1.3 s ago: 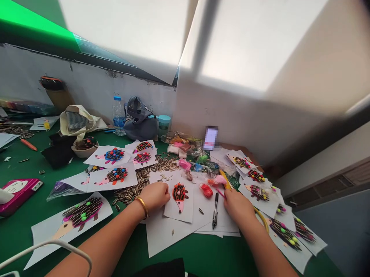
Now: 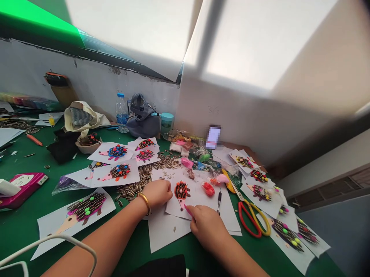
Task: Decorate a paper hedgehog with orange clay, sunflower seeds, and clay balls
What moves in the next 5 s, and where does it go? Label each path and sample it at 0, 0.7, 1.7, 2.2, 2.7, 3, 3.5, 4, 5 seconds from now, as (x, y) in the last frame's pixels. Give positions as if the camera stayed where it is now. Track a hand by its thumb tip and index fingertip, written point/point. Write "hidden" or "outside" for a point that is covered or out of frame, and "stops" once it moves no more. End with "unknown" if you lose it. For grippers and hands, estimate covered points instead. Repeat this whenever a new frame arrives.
pink plastic clay tool: (188, 209) (185, 207) (208, 197) hidden hidden hidden hidden (207, 193) (207, 193)
red-orange clay in plastic wrap: (209, 189) (209, 189) (209, 189) (201, 184) (198, 192) (195, 194) (197, 193) (210, 184) (215, 185)
small pinch of orange clay: hidden hidden hidden hidden hidden hidden (187, 187) (187, 185) (190, 195)
left hand: (168, 192)/(167, 195) (168, 192)/(168, 195) (168, 188)/(167, 191) (182, 184)/(181, 187) (193, 192)/(193, 190) (190, 191)/(194, 191) (185, 184)/(184, 191) (189, 183)/(185, 188) (192, 188)/(192, 204)
right hand: (196, 218)/(187, 209) (195, 221)/(189, 215) (214, 196)/(212, 197) (201, 187)/(198, 179) (196, 194)/(193, 188) (193, 197)/(189, 191) (195, 196)/(192, 189) (212, 187)/(208, 177) (196, 197)/(192, 194)

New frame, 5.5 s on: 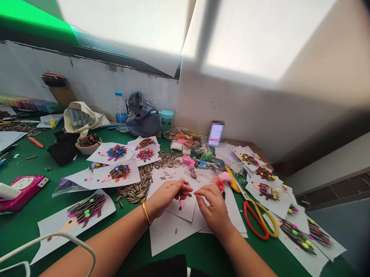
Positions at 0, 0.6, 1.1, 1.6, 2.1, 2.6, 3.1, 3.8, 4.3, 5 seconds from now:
paper hedgehog card with orange clay and seeds: (184, 202) (184, 202) (184, 202) (184, 202) (184, 202) (180, 200) (182, 195) (179, 195) (177, 196) (175, 198)
left hand: (186, 179)/(194, 192) (196, 194)/(195, 205) (170, 183)/(179, 176) (169, 186)/(180, 177) (170, 185)/(180, 177) (169, 184)/(179, 176) (169, 185)/(172, 183) (170, 187)/(174, 184) stops
right hand: (199, 196)/(194, 194) (194, 199)/(192, 199) (193, 201)/(189, 200) (195, 214)/(188, 205) (203, 203)/(195, 196) (199, 211)/(191, 199) (193, 220)/(189, 204) (179, 222)/(177, 208) (188, 211)/(179, 205) (194, 203)/(187, 197)

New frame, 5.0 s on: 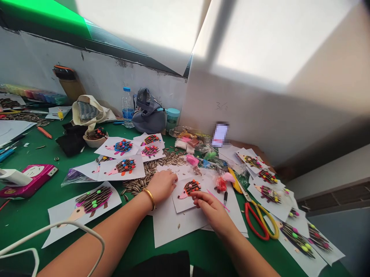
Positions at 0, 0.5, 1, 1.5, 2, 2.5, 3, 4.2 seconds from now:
left hand: (175, 185)/(176, 183) (175, 193)/(174, 195) (174, 180)/(179, 174) (173, 182)/(180, 167) stops
right hand: (198, 200)/(191, 194) (212, 205)/(212, 184) (208, 197)/(206, 175) (206, 195)/(202, 175) (211, 208)/(201, 199) (207, 208)/(196, 200) stops

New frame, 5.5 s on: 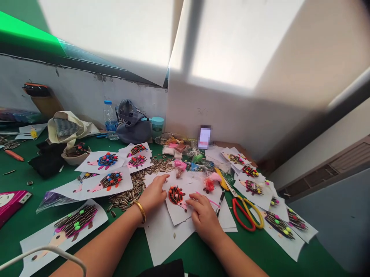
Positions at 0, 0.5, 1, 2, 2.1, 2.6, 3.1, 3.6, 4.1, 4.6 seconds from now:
paper hedgehog card with orange clay and seeds: (179, 200) (179, 200) (178, 201) (178, 200) (178, 201) (178, 200) (177, 202) (176, 203) (177, 198) (187, 173)
left hand: (162, 192)/(169, 176) (162, 191)/(169, 176) (162, 191)/(169, 176) (162, 191)/(169, 177) (163, 191)/(169, 177) (168, 187)/(168, 176) (165, 189)/(165, 188) (165, 191)/(167, 189) (161, 176)/(163, 178) (180, 187)/(179, 187)
right hand: (197, 211)/(186, 202) (197, 213)/(185, 205) (196, 213)/(185, 204) (196, 214)/(184, 205) (196, 214)/(184, 205) (198, 212)/(189, 197) (197, 201)/(190, 192) (189, 184)/(187, 185) (194, 187)/(194, 189) (203, 179)/(205, 180)

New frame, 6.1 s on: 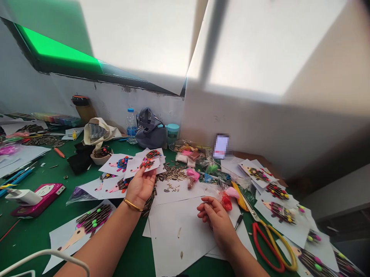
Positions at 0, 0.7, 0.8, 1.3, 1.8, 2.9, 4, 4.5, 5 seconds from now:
blank white paper sheet: (181, 229) (181, 229) (186, 235) (183, 230) (190, 234) (177, 209) (189, 189) (191, 192) (197, 217)
left hand: (145, 168)/(146, 164) (192, 207)/(194, 205) (193, 216)/(195, 214) (182, 203)/(184, 203) (186, 233)/(188, 227) (153, 170)/(156, 170) (178, 186)/(186, 181) (184, 190)/(185, 185) (192, 207)/(194, 204)
right hand: (205, 202)/(202, 200) (202, 208)/(196, 206) (202, 208)/(195, 204) (200, 220)/(195, 207) (203, 222)/(198, 210) (204, 183)/(202, 186) (206, 196)/(206, 205) (208, 200)/(210, 194) (206, 206)/(206, 208)

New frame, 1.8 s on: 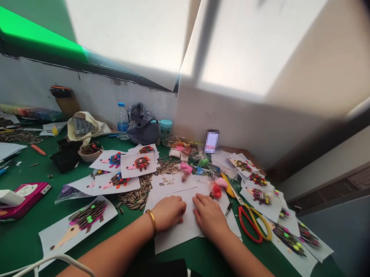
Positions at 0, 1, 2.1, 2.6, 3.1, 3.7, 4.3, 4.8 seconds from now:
blank white paper sheet: (186, 219) (177, 196) (186, 179) (187, 182) (193, 203) (192, 203) (192, 203) (193, 207)
left hand: (181, 221)/(183, 215) (148, 165)/(151, 165) (174, 178)/(181, 173) (180, 182)/(180, 178) (187, 196)/(188, 194) (186, 191)/(186, 195) (186, 192)/(186, 196) (186, 193)/(186, 193)
right hand: (196, 210)/(192, 200) (198, 174)/(196, 178) (200, 186)/(200, 194) (201, 189)/(203, 184) (199, 195)/(200, 197) (198, 195)/(198, 199) (197, 196)/(198, 199) (196, 201)/(196, 204)

